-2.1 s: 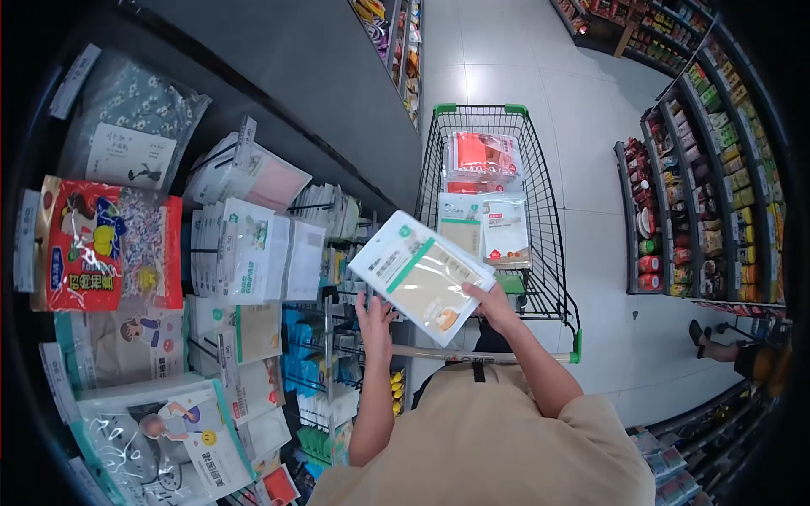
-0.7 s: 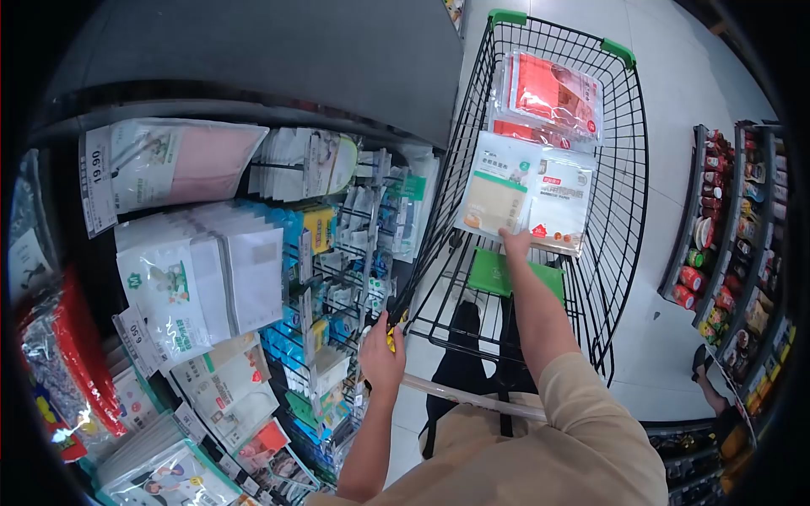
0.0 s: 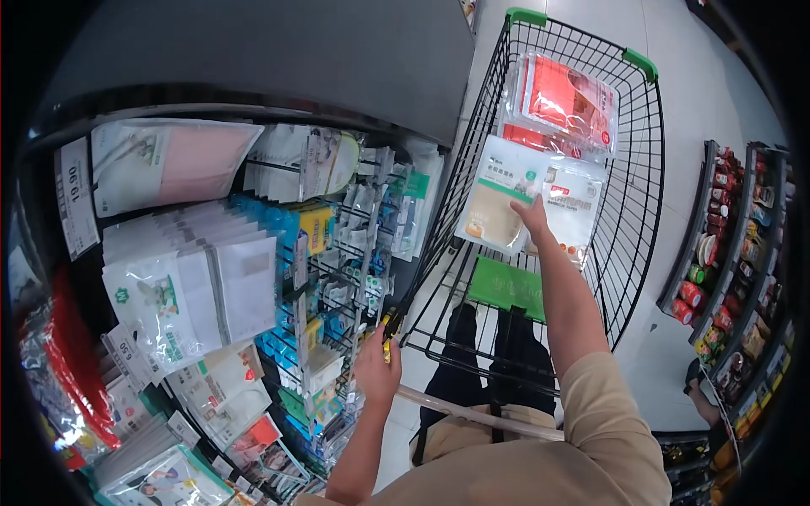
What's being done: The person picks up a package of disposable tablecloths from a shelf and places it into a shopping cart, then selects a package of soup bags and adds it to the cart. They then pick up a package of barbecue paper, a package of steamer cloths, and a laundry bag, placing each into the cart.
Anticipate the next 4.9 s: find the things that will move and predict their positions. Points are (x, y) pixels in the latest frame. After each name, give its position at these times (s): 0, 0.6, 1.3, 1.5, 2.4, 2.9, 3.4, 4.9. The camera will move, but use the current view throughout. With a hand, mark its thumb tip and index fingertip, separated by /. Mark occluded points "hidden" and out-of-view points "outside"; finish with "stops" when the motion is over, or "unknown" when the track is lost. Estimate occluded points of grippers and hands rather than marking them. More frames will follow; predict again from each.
green and white steamer cloth packs: (209, 367) (209, 367) (186, 347) (204, 319) (205, 319) (229, 363) (235, 416) (578, 264)
wire shopping cart with green trim: (538, 215) (538, 215) (538, 215) (538, 215) (538, 215) (538, 215) (538, 215) (553, 236)
left hand: (393, 341)/(380, 326) (382, 359)/(371, 343) (216, 382)/(210, 375) (228, 356)/(223, 349) (218, 344)/(215, 335) (224, 377)/(217, 369) (223, 417)/(214, 399) (383, 350)/(376, 336)
right hand: (511, 202)/(527, 191) (504, 267)/(506, 247) (421, 376)/(426, 350) (408, 379)/(408, 355) (434, 380)/(436, 357) (395, 391)/(395, 367) (287, 426)/(293, 370) (572, 293)/(593, 280)

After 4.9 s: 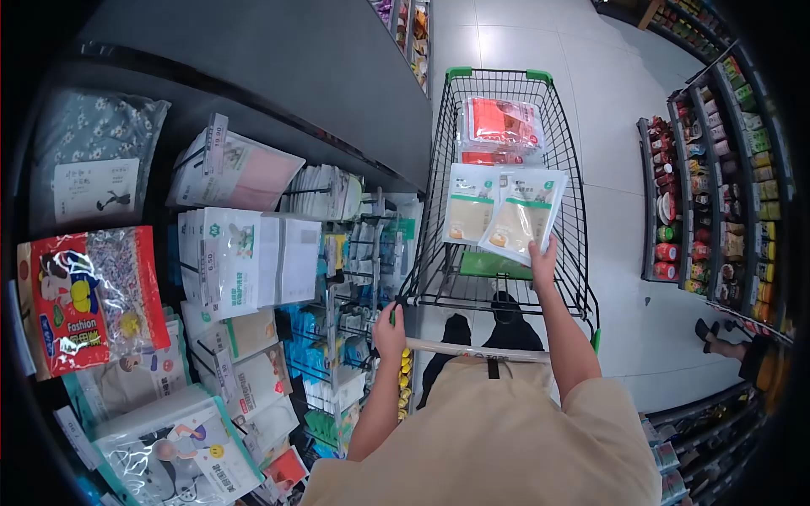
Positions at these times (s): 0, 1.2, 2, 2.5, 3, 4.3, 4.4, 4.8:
green and white steamer cloth packs: (523, 215) (469, 208) (474, 182) stops
wire shopping cart with green trim: (504, 209) (480, 202) (493, 206) (490, 209) (493, 205) (489, 191) (488, 193) (482, 190)
left hand: (400, 307)/(393, 302) (397, 303)/(392, 303) (397, 303)/(393, 300) (396, 324)/(390, 315) (400, 309)/(394, 300) (280, 309)/(262, 307) stops
right hand: (531, 243)/(545, 232) (478, 241)/(491, 231) (487, 288)/(488, 276) (486, 280)/(484, 270) (482, 270)/(483, 262) (476, 282)/(470, 259) (465, 282)/(458, 258) (431, 274)/(438, 256)

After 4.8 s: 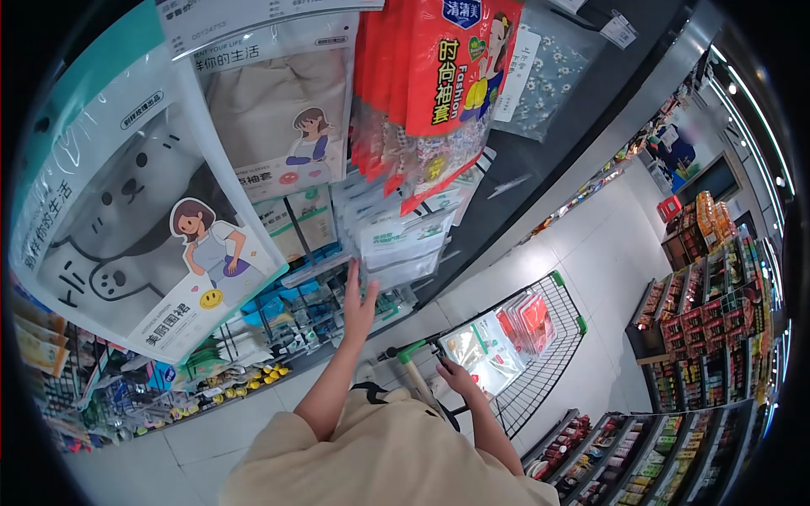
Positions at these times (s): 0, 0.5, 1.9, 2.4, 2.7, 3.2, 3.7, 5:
wire shopping cart with green trim: (501, 357) (507, 355) (507, 351) (516, 345) (525, 348) (527, 344) (528, 331) (526, 322)
left hand: (374, 281)/(358, 260) (376, 280)/(366, 262) (366, 287)/(350, 274) (439, 342)/(426, 320) (442, 346)/(448, 331) (434, 347)/(447, 330) (435, 342)/(442, 323) (450, 309)/(446, 297)
right hand: (438, 367)/(444, 361) (446, 370)/(450, 363) (439, 355)/(451, 340) (443, 361)/(453, 341) (462, 364)/(471, 350) (494, 387)/(492, 389) (498, 375)/(495, 379) (499, 366)/(498, 363)

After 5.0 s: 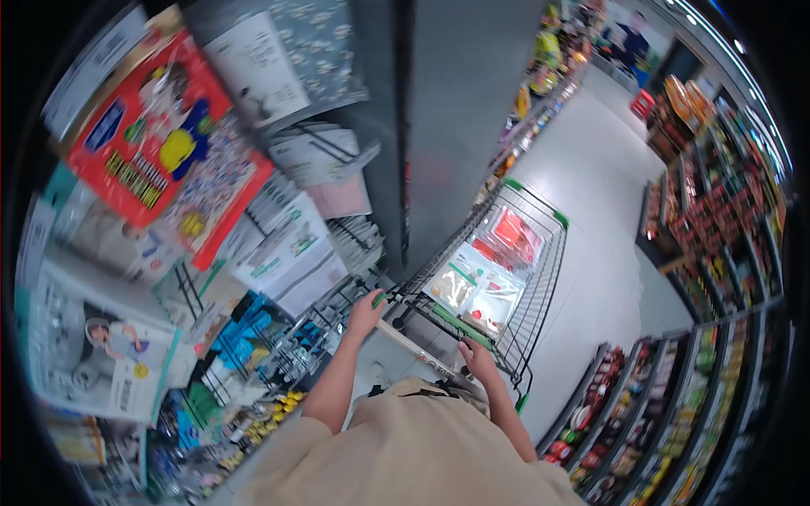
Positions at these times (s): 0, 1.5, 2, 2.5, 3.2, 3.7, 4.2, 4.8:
white laundry bag packs: (292, 257) (297, 278) (297, 278) (300, 279) (314, 291) (381, 310) (488, 288) (499, 291)
wire shopping cart with green trim: (487, 285) (491, 284) (491, 284) (491, 284) (491, 284) (491, 284) (509, 283) (505, 276)
left hand: (386, 301)/(381, 289) (278, 301)/(260, 292) (270, 293)/(268, 283) (271, 296)/(267, 287) (284, 309)/(281, 299) (345, 309)/(344, 300) (422, 300)/(415, 287) (422, 303)/(415, 295)
right hand: (460, 346)/(463, 340) (316, 261)/(320, 246) (311, 257)/(315, 239) (314, 256)/(323, 245) (330, 274)/(342, 260) (414, 334)/(420, 313) (500, 316)/(505, 309) (506, 307)/(514, 308)

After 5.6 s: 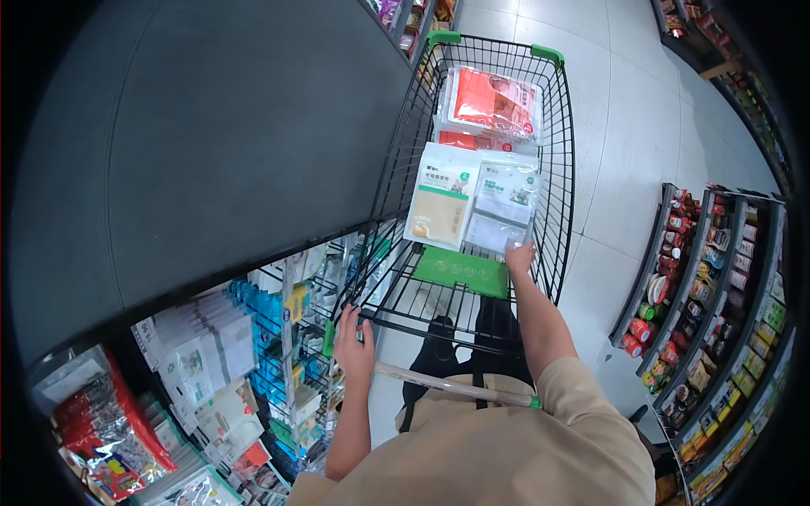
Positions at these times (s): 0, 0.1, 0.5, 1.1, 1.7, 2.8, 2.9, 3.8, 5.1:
white laundry bag packs: (213, 361) (213, 361) (213, 361) (213, 361) (215, 358) (236, 398) (237, 400) (271, 388) (510, 209)
left hand: (366, 323)/(357, 311) (365, 323)/(356, 312) (356, 328)/(348, 319) (281, 381)/(267, 374) (228, 384)/(221, 380) (248, 417)/(238, 403) (250, 421)/(240, 406) (271, 409)/(265, 395) (382, 317)/(378, 301)
right hand: (508, 248)/(533, 241) (506, 253)/(531, 245) (491, 262)/(496, 245) (302, 347)/(297, 329) (218, 353)/(203, 325) (233, 403)/(226, 379) (233, 407)/(227, 383) (291, 411)/(289, 373) (516, 235)/(531, 229)

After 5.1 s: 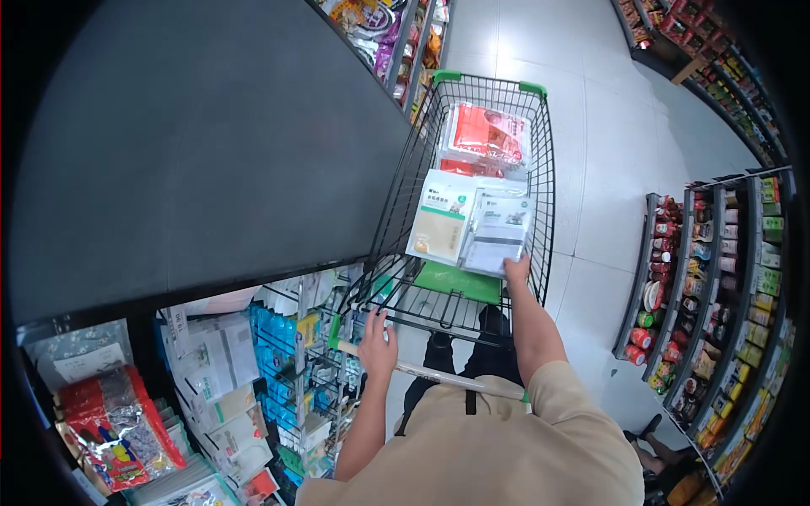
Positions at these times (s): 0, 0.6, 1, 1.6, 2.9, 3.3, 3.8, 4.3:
white laundry bag packs: (221, 358) (221, 358) (221, 358) (221, 358) (221, 358) (221, 358) (234, 380) (247, 376)
wire shopping cart with green trim: (468, 228) (468, 226) (472, 224) (472, 224) (440, 262) (426, 288) (407, 318) (353, 376)
left hand: (388, 326)/(384, 312) (390, 325)/(384, 313) (384, 332)/(378, 317) (251, 397)/(239, 397) (213, 393)/(205, 393) (204, 394)/(193, 389) (198, 398)/(198, 386) (215, 403)/(213, 396)
right hand: (505, 255)/(518, 249) (502, 266)/(512, 261) (495, 279)/(509, 267) (403, 320)/(401, 307) (368, 358)/(367, 345) (374, 377)/(372, 362) (373, 386)/(373, 370) (314, 395)/(307, 360)

